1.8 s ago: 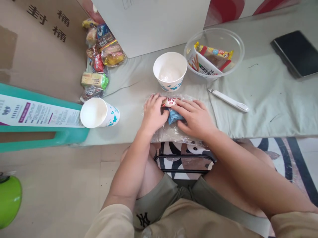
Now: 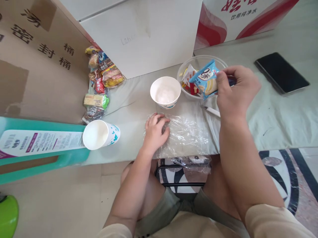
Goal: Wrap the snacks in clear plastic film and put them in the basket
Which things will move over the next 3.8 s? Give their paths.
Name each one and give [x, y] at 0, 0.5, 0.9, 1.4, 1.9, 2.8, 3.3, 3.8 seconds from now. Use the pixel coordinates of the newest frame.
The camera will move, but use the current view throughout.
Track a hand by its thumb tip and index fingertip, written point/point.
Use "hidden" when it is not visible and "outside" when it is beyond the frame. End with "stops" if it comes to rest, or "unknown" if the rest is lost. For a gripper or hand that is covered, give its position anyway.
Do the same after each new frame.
blue and red snack packets: [205, 79] [196, 79] [195, 84] [197, 83] stops
clear plastic film sheet: [183, 138] [183, 138] [183, 138] [171, 135] [182, 135] [188, 138] [180, 143] [175, 141]
left hand: [166, 128]/[169, 122] [167, 129]/[170, 123] [168, 128]/[170, 122] [160, 125]/[163, 119] [160, 134]/[167, 122] [166, 134]/[170, 127] [158, 128]/[157, 128] [150, 118]/[147, 118]
right hand: [217, 72]/[217, 76] [207, 85]/[201, 81] [196, 95]/[192, 87] [180, 146]/[176, 142] [197, 122]/[193, 117] unknown

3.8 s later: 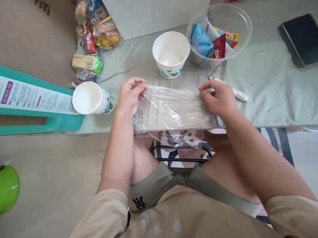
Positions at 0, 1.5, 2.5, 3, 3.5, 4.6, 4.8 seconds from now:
clear plastic film sheet: [174, 114] [172, 112] [179, 111] [184, 102] [184, 95] [180, 103] [176, 106]
left hand: [149, 84]/[145, 84] [137, 73]/[137, 81] [151, 124]/[152, 125] [154, 133]/[156, 133] [156, 109]/[155, 113] [185, 132]/[187, 117] [190, 133]/[197, 121]
right hand: [202, 92]/[198, 91] [191, 114]/[181, 101] [207, 139]/[197, 119] [217, 119]/[213, 119] unknown

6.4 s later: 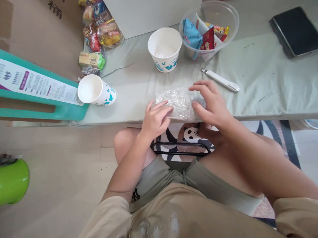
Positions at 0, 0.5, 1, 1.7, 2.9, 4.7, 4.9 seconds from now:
clear plastic film sheet: [179, 104] [180, 93] [178, 93] [178, 99] [186, 62] hidden hidden
left hand: [167, 116]/[176, 111] [169, 107]/[170, 97] [173, 97]/[171, 98] [162, 88]/[163, 97] [194, 61]/[182, 57] unknown
right hand: [192, 104]/[186, 92] [184, 104]/[189, 106] [185, 97]/[186, 99] [193, 89]/[193, 96] [203, 65]/[194, 71] [161, 90]/[163, 97] [158, 89]/[160, 96]

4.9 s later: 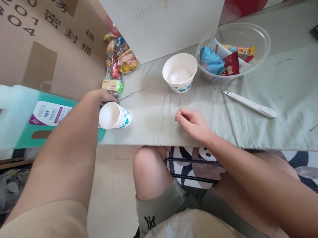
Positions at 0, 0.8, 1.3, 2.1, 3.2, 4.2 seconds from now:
clear plastic film sheet: [110, 97] [139, 82] [191, 104] [190, 103] [208, 122] [207, 118]
dark brown snack packets: [110, 97] [139, 83] [192, 106] [189, 106] [208, 123] [206, 119]
white utility knife: [250, 104] [250, 104] [250, 104] [201, 122] [236, 104] [250, 109]
left hand: [120, 97]/[108, 88] [158, 83]/[144, 68] [193, 103]/[194, 94] [191, 106]/[188, 98] [198, 117]/[193, 111] [199, 123]/[200, 118]
right hand: [177, 118]/[178, 123] [209, 110]/[207, 117] [210, 104]/[215, 103] [193, 111]/[194, 126] [230, 104]/[229, 96] [227, 123]/[227, 124]

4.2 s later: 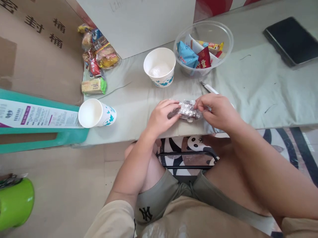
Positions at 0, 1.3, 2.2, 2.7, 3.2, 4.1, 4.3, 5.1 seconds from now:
clear plastic film sheet: [188, 110] [177, 104] [176, 111] [173, 117] [170, 114] stops
dark brown snack packets: [187, 111] [177, 109] [177, 109] [177, 109] [171, 110] [176, 104] [180, 102] [243, 38]
left hand: [181, 115]/[181, 110] [145, 88]/[144, 98] [155, 110]/[156, 112] [155, 128]/[149, 141] [157, 98]/[158, 96] [158, 101]/[162, 99] [159, 101]/[165, 100] [162, 102]/[167, 105]
right hand: [204, 113]/[203, 113] [210, 76]/[205, 77] [194, 108]/[192, 109] [191, 110]/[190, 112] [172, 118]/[167, 100] [174, 116]/[168, 93] [174, 114]/[171, 90] [230, 47]/[221, 48]

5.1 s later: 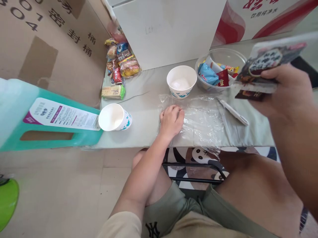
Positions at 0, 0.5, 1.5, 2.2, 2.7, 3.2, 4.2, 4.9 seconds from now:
clear plastic film sheet: [195, 122] [195, 122] [195, 122] [200, 117] [194, 115] [200, 109] [196, 116] [194, 120]
dark brown snack packets: [268, 66] [224, 54] [227, 67] stops
left hand: [181, 111]/[185, 115] [182, 110]/[185, 114] [186, 116]/[187, 111] [178, 145]/[182, 132] [171, 116]/[172, 119] [167, 117]/[167, 119] [165, 106]/[163, 110] [163, 113]/[160, 105]
right hand: [256, 71]/[247, 71] [223, 59]/[225, 43] [192, 135]/[187, 122] [211, 123]/[205, 114] [199, 140]/[193, 125] [234, 102]/[230, 110] [220, 106]/[218, 107] [220, 116]/[219, 99]

